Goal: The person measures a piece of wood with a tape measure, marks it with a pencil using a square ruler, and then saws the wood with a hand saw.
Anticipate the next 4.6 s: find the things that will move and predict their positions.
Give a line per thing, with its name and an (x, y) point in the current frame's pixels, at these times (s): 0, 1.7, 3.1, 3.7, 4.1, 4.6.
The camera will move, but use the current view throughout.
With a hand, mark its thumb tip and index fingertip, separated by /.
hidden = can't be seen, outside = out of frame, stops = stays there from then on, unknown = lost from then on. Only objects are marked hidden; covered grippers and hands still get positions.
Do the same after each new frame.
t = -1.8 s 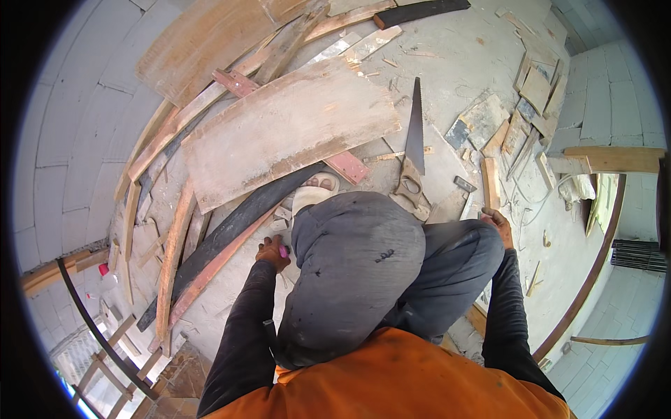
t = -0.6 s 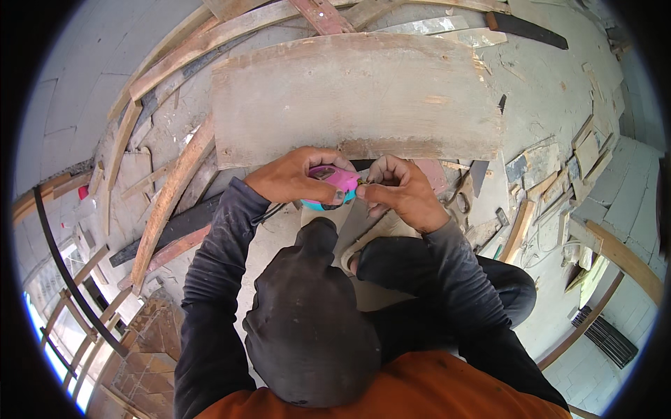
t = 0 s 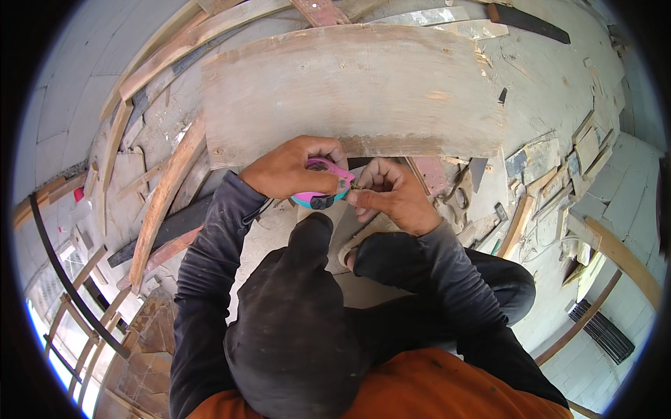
pink and teal tape measure: (322, 184) (188, 182) (199, 181) (185, 180) (181, 172) (172, 167)
left hand: (335, 187)/(341, 174) (207, 162)/(208, 160) (200, 161)/(199, 166) (199, 157)/(199, 161) (196, 149)/(197, 153) (190, 143)/(189, 147)
right hand: (355, 192)/(364, 187) (501, 155)/(499, 152) (489, 160)/(488, 154) (534, 205)/(533, 202) (467, 257)/(467, 256) (453, 275)/(452, 273)

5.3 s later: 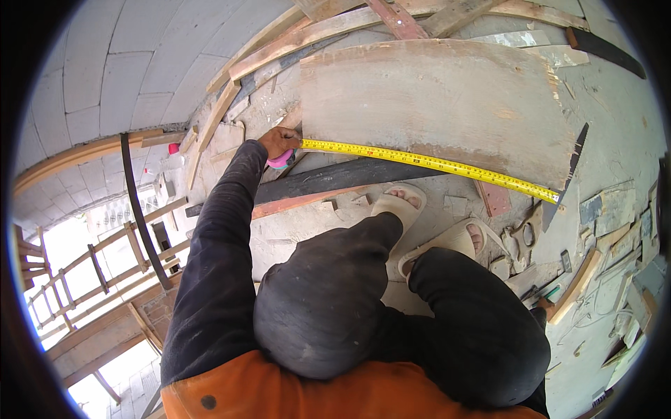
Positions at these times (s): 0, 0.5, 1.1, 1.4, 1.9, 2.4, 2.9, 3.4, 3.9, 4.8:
green carpenter pencil: (549, 292) (614, 223) (582, 187) (587, 179) (586, 177) (586, 175) (608, 170) (588, 195) (587, 191) (587, 197)
right hand: (542, 297)/(549, 303) (606, 235)/(603, 231) (559, 193)/(562, 195) (567, 187)/(569, 188) (572, 185)/(575, 186) (575, 182)/(576, 182) (597, 170)/(585, 182) (576, 182)/(574, 183) (573, 182)/(573, 182) (572, 188)/(573, 188)

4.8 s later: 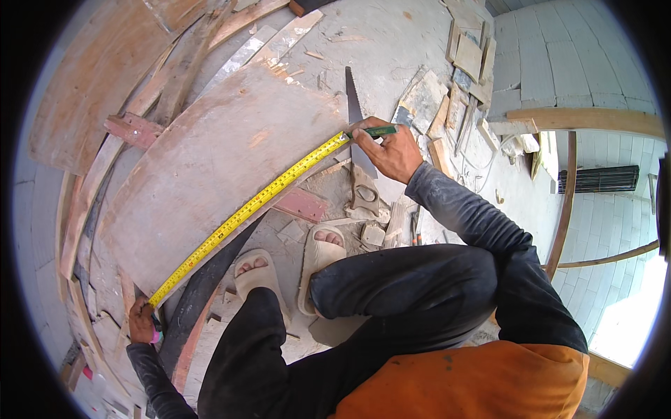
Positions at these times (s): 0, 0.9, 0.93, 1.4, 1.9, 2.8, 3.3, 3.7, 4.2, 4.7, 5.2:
pink and teal tape measure: (156, 333) (203, 237) (219, 222) (427, 179) (440, 237) stops
green carpenter pencil: (375, 131) (378, 163) (381, 162) (454, 187) (436, 207) (501, 132) (372, 160) (349, 164) (347, 160) (350, 155) (328, 160)
metal try square: (419, 192) (419, 192) (419, 192) (419, 192) (419, 192) (468, 137) (329, 123) (315, 128) (313, 127) (314, 123) (290, 131)
left hand: (148, 307)/(151, 308) (177, 174)/(203, 158) (193, 155)/(220, 146) (452, 161)/(412, 141) (158, 235)/(148, 212) (406, 161)/(445, 106) (339, 169)/(337, 156) (313, 194)/(321, 144) (313, 194)/(318, 151) (305, 192)/(309, 154) (283, 202)/(285, 166)
right hand: (358, 136)/(360, 135) (367, 180)/(347, 157) (369, 183)/(350, 156) (440, 183)/(432, 173) (429, 206)/(435, 208) (485, 149)/(474, 157) (348, 168)/(342, 170) (324, 171)/(325, 168) (324, 170)/(326, 165) (326, 161)/(334, 163) (306, 174)/(308, 164)

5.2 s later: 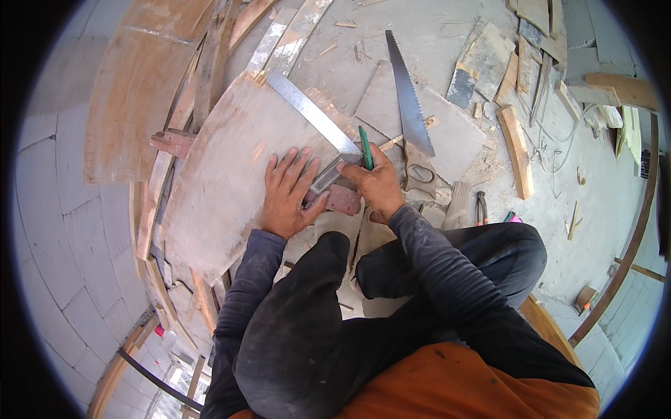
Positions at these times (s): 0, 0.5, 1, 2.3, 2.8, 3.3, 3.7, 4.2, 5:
green carpenter pencil: (366, 148) (379, 142) (378, 141) (356, 94) (338, 87) (380, 134) (338, 86) (376, 128) (329, 83)
left hand: (322, 194)/(317, 161) (327, 194)/(328, 155) (333, 190)/(333, 144) (332, 189)/(341, 148) stops
right hand: (340, 167)/(345, 153) (350, 157)/(354, 142) (352, 155)/(353, 144) (333, 97)/(333, 94) (322, 93)/(323, 89) (366, 137)/(368, 131) (320, 93)/(321, 87) (361, 136)/(362, 128) (313, 92)/(313, 84)

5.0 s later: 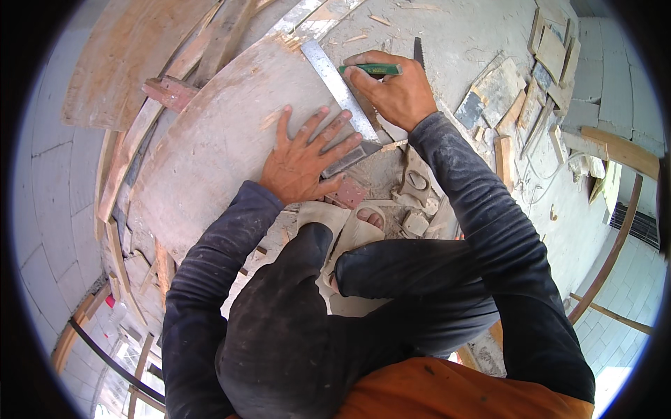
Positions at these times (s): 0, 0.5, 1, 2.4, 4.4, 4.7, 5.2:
green carpenter pencil: (371, 69) (370, 64) (465, 156) hidden hidden hidden hidden
metal try square: (344, 97) (346, 95) (359, 107) (493, 213) (489, 210) stops
hand saw with wooden handle: (417, 141) (417, 141) (417, 141) (417, 141) (438, 138) (446, 125) (443, 150)
wide pale plywood board: (237, 139) (237, 139) (237, 139) (237, 139) (237, 139) (237, 139) (220, 153)
left hand: (339, 178)/(358, 138) (340, 177)/(359, 136) (329, 170)/(350, 130) (279, 197)/(262, 145) (336, 136)/(328, 85) (330, 128)/(318, 80) (226, 74)/(203, 70)
right hand: (353, 73)/(352, 65) (353, 69)/(354, 62) (450, 157)/(459, 167) (480, 230)/(482, 227) (435, 199)/(455, 160) (441, 195)/(453, 158) (446, 200)/(456, 163)

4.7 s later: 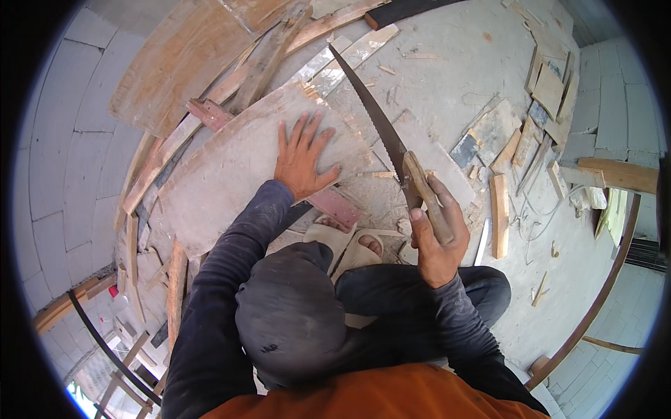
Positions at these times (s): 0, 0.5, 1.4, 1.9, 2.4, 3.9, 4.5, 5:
hand saw with wooden handle: (396, 149) (395, 165) (324, 183) (326, 169) (315, 160) (306, 145) (327, 192) (311, 158)
wide pale plywood board: (255, 162) (244, 172) (236, 188) stops
left hand: (333, 160)/(326, 120) (256, 108)/(237, 101) (293, 128)/(256, 112) (294, 128)/(256, 113) unknown
right hand: (411, 211)/(426, 184) (416, 216)/(428, 188) (377, 245)/(379, 212) (374, 230)/(373, 200) (361, 212)/(362, 185) (338, 189)/(338, 161) (377, 244)/(375, 216) (346, 197)/(344, 169)

